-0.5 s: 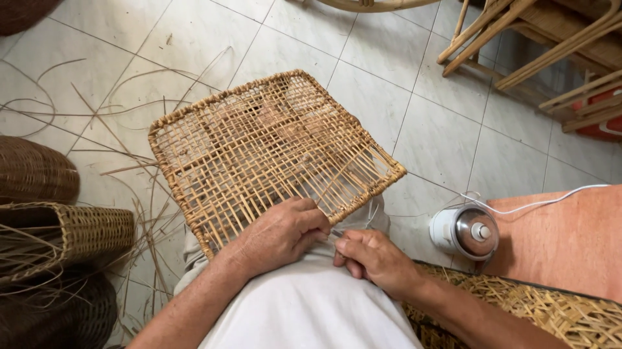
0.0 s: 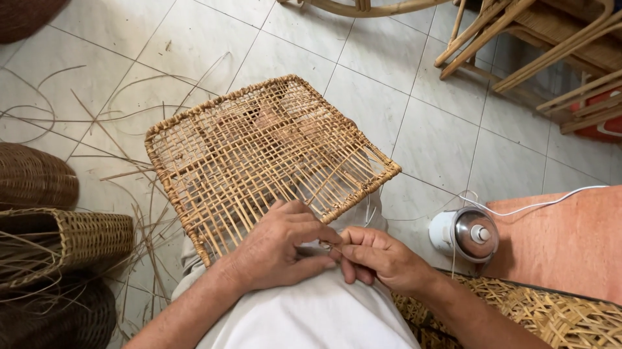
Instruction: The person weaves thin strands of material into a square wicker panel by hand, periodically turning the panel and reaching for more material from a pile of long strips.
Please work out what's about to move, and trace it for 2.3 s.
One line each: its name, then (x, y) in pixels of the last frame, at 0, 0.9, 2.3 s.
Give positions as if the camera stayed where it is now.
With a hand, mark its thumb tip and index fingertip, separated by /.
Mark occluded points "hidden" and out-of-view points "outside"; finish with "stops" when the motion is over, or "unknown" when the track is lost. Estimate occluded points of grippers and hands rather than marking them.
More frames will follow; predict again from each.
small red-handled knife: (330, 246) (351, 244) (349, 248)
thin weaving strand: (330, 248) (341, 273) (335, 246)
left hand: (333, 263)/(337, 242) (330, 267)/(326, 266) (329, 242)/(331, 246)
right hand: (342, 250)/(337, 258) (363, 278)/(355, 283) (336, 254)/(338, 256)

